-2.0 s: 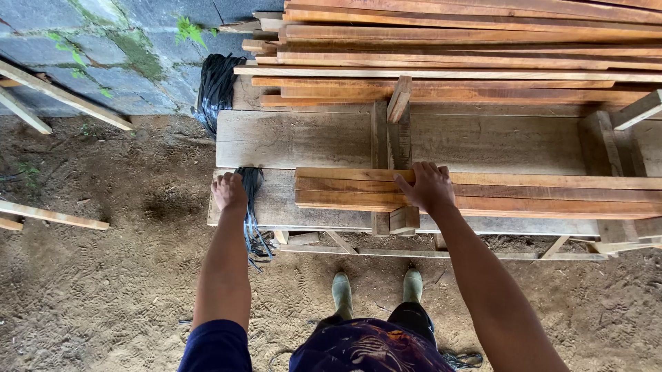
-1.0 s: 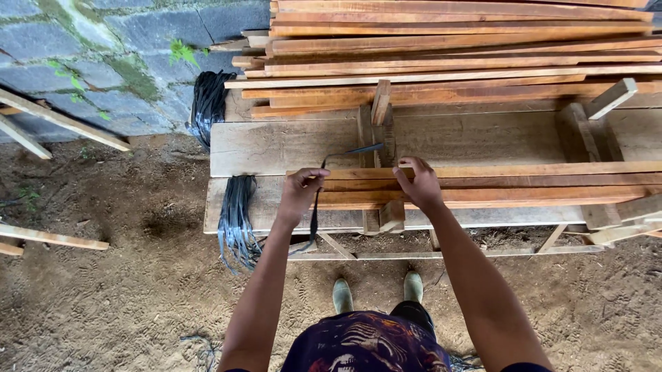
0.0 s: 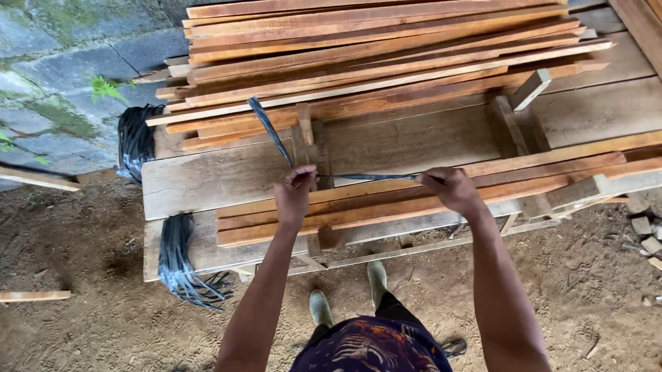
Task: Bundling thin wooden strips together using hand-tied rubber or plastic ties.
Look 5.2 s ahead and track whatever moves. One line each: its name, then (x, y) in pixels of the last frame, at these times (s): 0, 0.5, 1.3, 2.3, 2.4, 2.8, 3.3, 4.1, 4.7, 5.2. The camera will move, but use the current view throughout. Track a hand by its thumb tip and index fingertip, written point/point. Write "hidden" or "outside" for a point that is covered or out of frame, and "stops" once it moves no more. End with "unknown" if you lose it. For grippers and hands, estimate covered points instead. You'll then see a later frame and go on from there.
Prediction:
black plastic tie strip: (336, 176) (395, 162) (379, 180) (363, 180) (362, 191) (371, 213) (379, 224) (366, 198) (364, 171) (363, 172)
left hand: (310, 174)/(314, 168) (390, 158)/(394, 153) (386, 234)/(385, 228) (374, 245)/(377, 241) (374, 248)/(380, 242) (374, 260)/(381, 251) (367, 261)/(375, 254) (355, 171)/(366, 157) (353, 159)/(360, 150) (363, 163)/(362, 162)
right hand: (420, 182)/(420, 184) (401, 168)/(397, 161) (385, 180)/(388, 185) (361, 185)/(363, 183) (360, 191)/(362, 190) (380, 235)/(370, 232) (396, 255)/(382, 254) (371, 178)/(365, 178) (379, 158)/(375, 172) (371, 167)/(363, 163)

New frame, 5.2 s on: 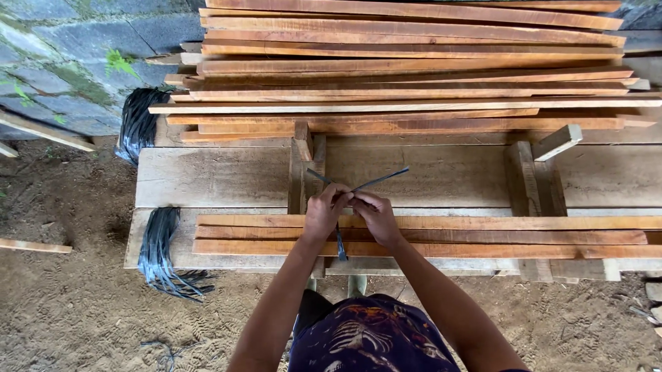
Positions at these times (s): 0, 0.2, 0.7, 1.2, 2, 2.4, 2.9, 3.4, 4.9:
black plastic tie strip: (344, 203) (345, 202) (350, 201) (356, 207) (339, 222) (337, 214) (343, 210) (343, 214) (357, 231)
left hand: (347, 192)/(346, 191) (349, 195)/(347, 192) (354, 201)/(354, 194) (354, 206)/(350, 206) (337, 197)/(347, 213) (339, 194)/(341, 196) (323, 191)/(327, 194) (336, 194)/(335, 187) (347, 209)/(350, 208)
right hand: (353, 199)/(346, 194) (353, 199)/(347, 194) (362, 188)/(358, 189) (373, 185)/(369, 193) (351, 205)/(340, 198) (353, 206)/(347, 201) (369, 190)/(365, 187) (345, 206)/(350, 197) (353, 222)/(361, 222)

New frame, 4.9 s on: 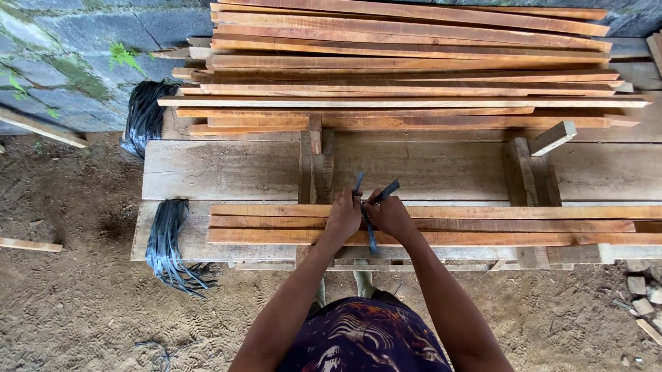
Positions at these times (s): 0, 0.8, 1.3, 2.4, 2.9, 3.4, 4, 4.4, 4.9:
black plastic tie strip: (367, 217) (344, 207) (352, 207) (348, 206) (345, 206) (342, 199) stops
left hand: (357, 197)/(359, 196) (344, 200)/(343, 195) (349, 204)/(343, 199) (335, 192)/(338, 193) (328, 182)/(340, 188) (333, 186)/(342, 196) (325, 185)/(330, 195) (336, 192)/(338, 195) (323, 180)/(316, 178)
right hand: (364, 208)/(371, 209) (353, 187)/(360, 195) (360, 184)/(365, 187) (356, 182)/(353, 183) (351, 183)/(351, 188) (349, 155)/(351, 162) (347, 189)/(347, 192) (338, 170)/(345, 181) (336, 170)/(346, 172)

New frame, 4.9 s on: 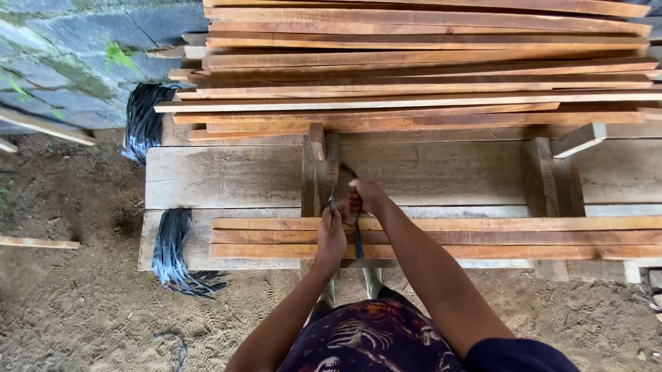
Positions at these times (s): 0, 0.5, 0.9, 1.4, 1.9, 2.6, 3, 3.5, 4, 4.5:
black plastic tie strip: (356, 222) (362, 232) (361, 234) (362, 228) (360, 230) (360, 238) (360, 245) (360, 241) (355, 246) (358, 250)
bundle of thin wooden strips: (455, 239) (458, 249) (461, 255) (461, 247) (457, 247) (452, 254) (451, 258) (451, 257) (447, 257) (449, 264)
left hand: (339, 210)/(331, 204) (348, 213)/(357, 210) (346, 223)/(354, 222) (351, 216)/(363, 223) (354, 209)/(363, 219) (343, 226)/(353, 234) (340, 232)/(349, 238) (345, 226)/(353, 234) (347, 220)/(357, 226) (345, 231)/(352, 239)
right hand: (350, 184)/(360, 184) (383, 186)/(385, 197) (370, 190)/(378, 198) (359, 205)/(363, 194) (356, 188)/(359, 196) (361, 184)/(363, 192) (351, 212)/(359, 210) (349, 195)/(356, 203) (357, 190)/(356, 200) (353, 213)/(357, 213)

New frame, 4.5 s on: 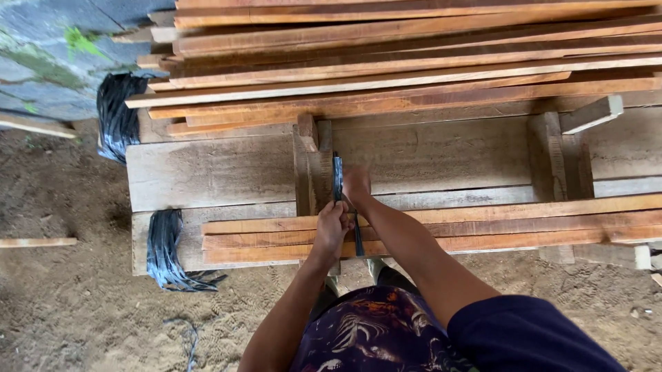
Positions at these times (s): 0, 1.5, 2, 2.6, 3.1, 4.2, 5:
left hand: (338, 203)/(346, 210) (340, 186)/(347, 193) (331, 187)/(336, 181) (343, 210)/(346, 213) (352, 203)/(351, 212) (358, 212)/(350, 211) (350, 222)/(351, 212)
right hand: (348, 184)/(353, 184) (370, 204)/(371, 215) (353, 234)/(353, 221) (355, 232)/(352, 220) (373, 228)/(362, 217) (351, 206)/(356, 189) (355, 222)/(353, 215)

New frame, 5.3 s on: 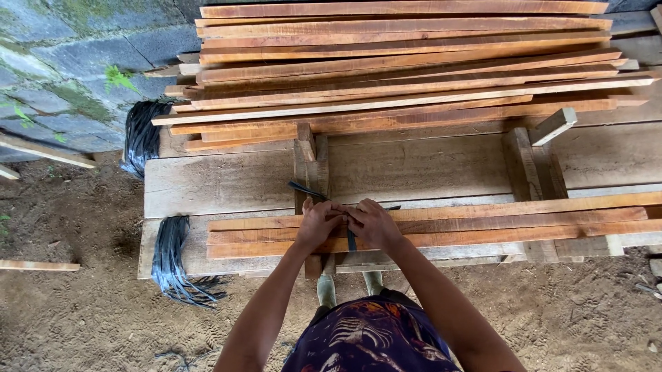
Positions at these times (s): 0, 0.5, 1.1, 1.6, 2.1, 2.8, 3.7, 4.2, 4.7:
left hand: (345, 218)/(345, 210) (343, 215)/(328, 209) (344, 218)/(335, 213) (343, 220)/(346, 213) (350, 226)/(342, 217) (347, 217)/(340, 215) (343, 220)/(335, 225) (342, 216)/(335, 225) (336, 207)/(332, 222)
right hand: (349, 218)/(346, 211) (349, 215)/(349, 215) (344, 212)/(360, 223) (347, 210)/(360, 220) (341, 202)/(349, 213) (344, 209)/(354, 218) (347, 194)/(353, 199) (346, 195)/(353, 200) (346, 193)/(354, 194)

